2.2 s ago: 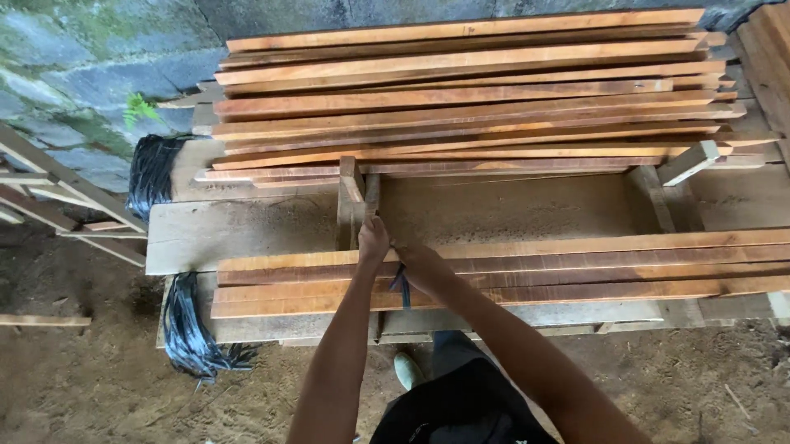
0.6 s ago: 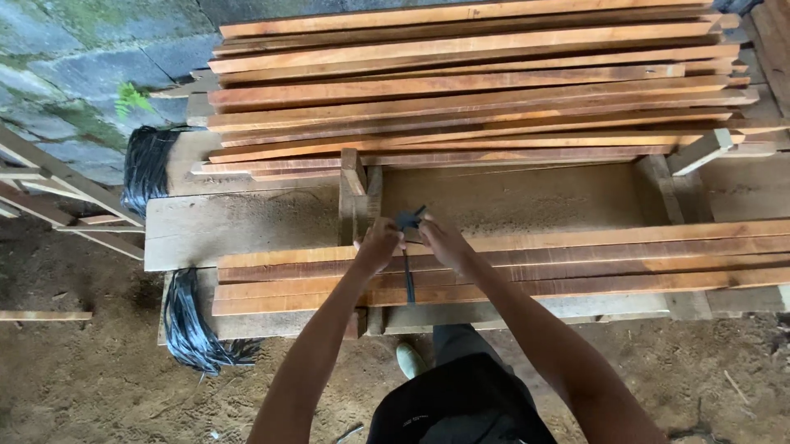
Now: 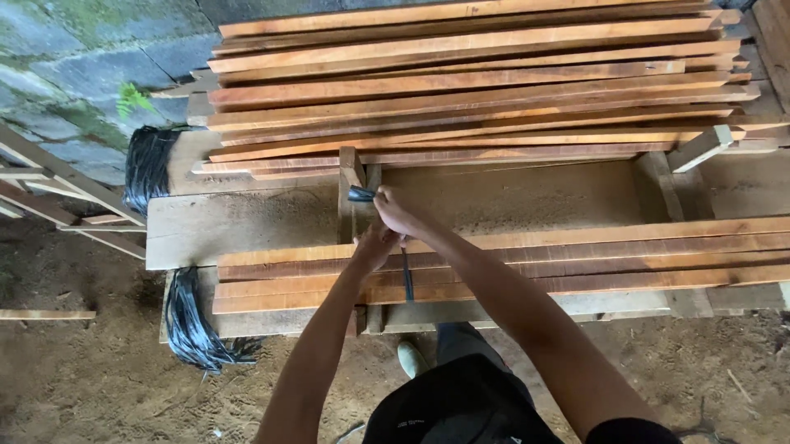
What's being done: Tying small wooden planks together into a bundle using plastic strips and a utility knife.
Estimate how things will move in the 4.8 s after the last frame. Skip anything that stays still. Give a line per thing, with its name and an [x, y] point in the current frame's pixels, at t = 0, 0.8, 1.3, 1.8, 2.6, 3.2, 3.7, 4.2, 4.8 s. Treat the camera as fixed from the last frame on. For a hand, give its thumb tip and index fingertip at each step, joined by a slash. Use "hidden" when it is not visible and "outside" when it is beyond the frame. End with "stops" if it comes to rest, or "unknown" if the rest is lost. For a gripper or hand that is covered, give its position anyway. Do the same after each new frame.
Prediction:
black plastic strip: [405, 257] [403, 251] [402, 252] [400, 253] [407, 272] [404, 264] [403, 257] [406, 278] [405, 273]
left hand: [399, 234]/[401, 230] [399, 233]/[397, 232] [400, 239]/[395, 235] [396, 238]/[397, 232] [382, 263]/[381, 223] [387, 246]/[389, 235] [402, 248]/[397, 242] [402, 242]/[396, 246] [403, 253]/[395, 255]
right hand: [374, 203]/[379, 201] [402, 240]/[402, 227] [402, 240]/[400, 231] [401, 238]/[399, 228] [398, 240]/[404, 248] [408, 236]/[400, 244] [401, 235]/[405, 240] [402, 235]/[407, 241] [404, 233]/[407, 229]

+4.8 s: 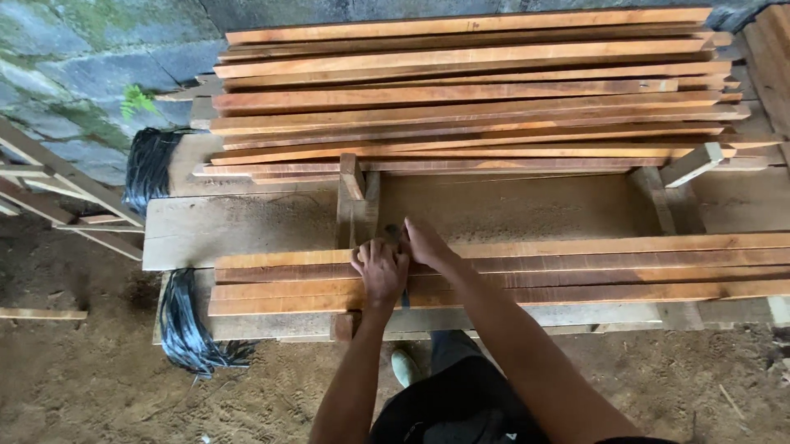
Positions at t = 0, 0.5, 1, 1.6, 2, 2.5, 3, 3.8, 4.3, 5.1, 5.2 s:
bundle of wooden planks: [518, 274] [518, 274] [518, 274] [518, 274] [517, 272] [513, 274] [515, 264] [512, 265] [508, 260] stops
black plastic strip: [405, 277] [399, 250] [400, 247] [401, 246] [400, 247] [401, 257] stops
left hand: [402, 258]/[394, 260] [405, 259]/[395, 257] [397, 257]/[396, 258] [407, 254]/[404, 258] [401, 254]/[400, 260] [394, 257]/[394, 267] [401, 275]/[390, 251] [430, 303]/[392, 255] [415, 300]/[390, 252] [380, 285]/[387, 261] [354, 281]/[357, 254]
right hand: [404, 240]/[407, 235] [404, 236]/[409, 232] [402, 228]/[407, 226] [391, 215]/[389, 224] [387, 215]/[396, 219] [393, 217]/[397, 226] [421, 219]/[431, 233] [425, 242]/[438, 247] [427, 259]/[441, 231] [411, 264]/[420, 258] [356, 261]/[377, 261]

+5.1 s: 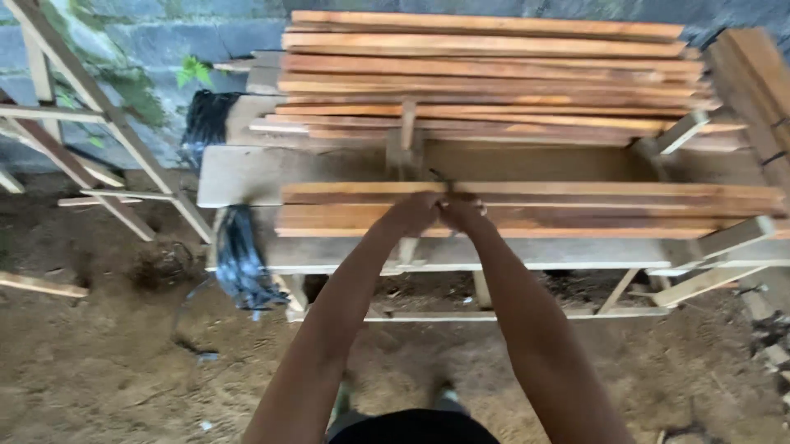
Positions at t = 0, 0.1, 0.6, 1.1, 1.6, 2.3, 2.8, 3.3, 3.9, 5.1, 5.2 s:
black plastic strip: hidden hidden hidden hidden hidden [348, 217] [450, 204] [504, 212] [547, 180] [569, 137] [578, 142]
left hand: [438, 211]/[441, 196] [411, 212]/[412, 193] [340, 242]/[348, 228] [276, 233]/[253, 226] [253, 211]/[257, 212] [349, 214]/[347, 216] [459, 243]/[459, 237] [477, 196]/[486, 201] [474, 149]/[482, 150] [522, 119]/[525, 124] [540, 122]/[542, 127]
right hand: [455, 209]/[462, 205] [412, 197]/[424, 206] [396, 201]/[413, 200] [401, 202]/[412, 209] [398, 202]/[409, 208] [398, 193]/[392, 199] [477, 208]/[469, 206] [542, 228]/[540, 240] [621, 206]/[610, 209] [587, 154]/[581, 141] [587, 159]/[587, 131]

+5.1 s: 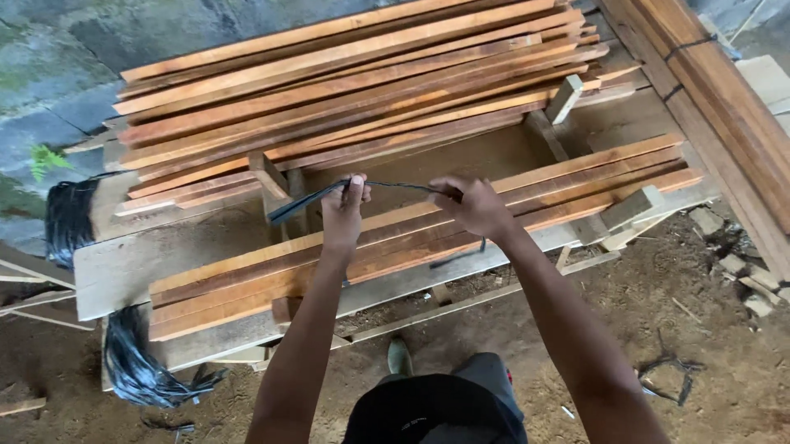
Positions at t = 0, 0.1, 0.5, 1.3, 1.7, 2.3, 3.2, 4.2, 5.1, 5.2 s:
black plastic strip: [413, 186] [425, 189] [487, 179] [566, 168] [554, 157] [603, 133] [610, 190] [591, 212] [555, 238] [557, 240]
left hand: [359, 179]/[368, 180] [379, 178]/[387, 179] [463, 176]/[469, 179] [507, 170]/[512, 175] [487, 169]/[490, 174] [511, 216]/[494, 200] [516, 261]/[522, 252] [532, 252]/[530, 256] [557, 258]/[560, 270] [556, 260]/[559, 272]
right hand: [433, 204]/[427, 189] [436, 209]/[431, 175] [502, 184]/[495, 177] [599, 168]/[594, 169] [588, 155]/[582, 150] [604, 133]/[600, 128] [553, 137]/[549, 144] [545, 170]/[531, 175] [554, 186]/[551, 183] [559, 194]/[554, 179]

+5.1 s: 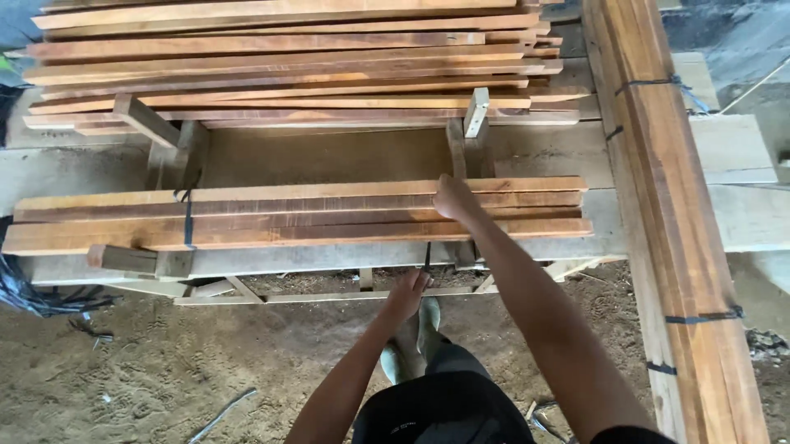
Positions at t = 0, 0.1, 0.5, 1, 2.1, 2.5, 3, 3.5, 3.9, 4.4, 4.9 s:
black plastic strip: [428, 250] [427, 253] [435, 214] [431, 237] [429, 205] stops
left hand: [424, 270]/[426, 284] [424, 273]/[426, 285] [420, 281]/[422, 288] [432, 282]/[438, 276] [429, 171]/[427, 168] [433, 166]/[426, 181] [433, 180]/[428, 177] [431, 179]/[424, 178] [433, 179]/[429, 177] [440, 174]/[436, 183] [441, 183]/[422, 199]
right hand: [438, 198]/[442, 194] [434, 207]/[441, 191] [437, 240]/[443, 217] [442, 220]/[436, 207] [441, 163]/[442, 170] [444, 164]/[444, 170] [442, 167]/[444, 170] [447, 163]/[442, 171] [438, 174]/[435, 171] [446, 167]/[443, 171] [445, 179]/[444, 172]

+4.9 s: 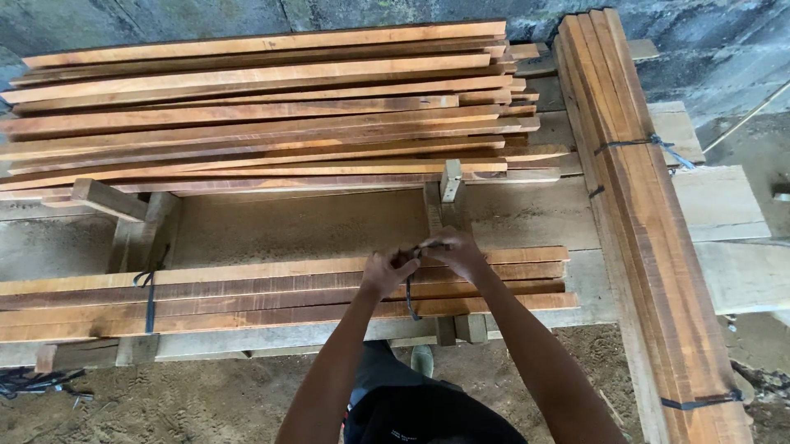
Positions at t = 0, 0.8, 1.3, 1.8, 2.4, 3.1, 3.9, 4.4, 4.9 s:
black plastic strip: [409, 281] [411, 274] [413, 271] [417, 270] [427, 267] [424, 270] [424, 268] [423, 271] [416, 274]
left hand: [420, 259]/[401, 275] [413, 247]/[405, 259] [401, 240]/[401, 246] [410, 246]/[404, 239] [415, 244]/[412, 256] [421, 255]/[413, 251] [413, 251]/[411, 250] stops
right hand: [425, 253]/[424, 246] [428, 249]/[425, 241] [432, 226]/[431, 221] [426, 236]/[428, 224] [437, 223]/[442, 221] [429, 237]/[427, 234] [431, 222]/[434, 225] [424, 246]/[424, 235] [423, 243]/[422, 240]

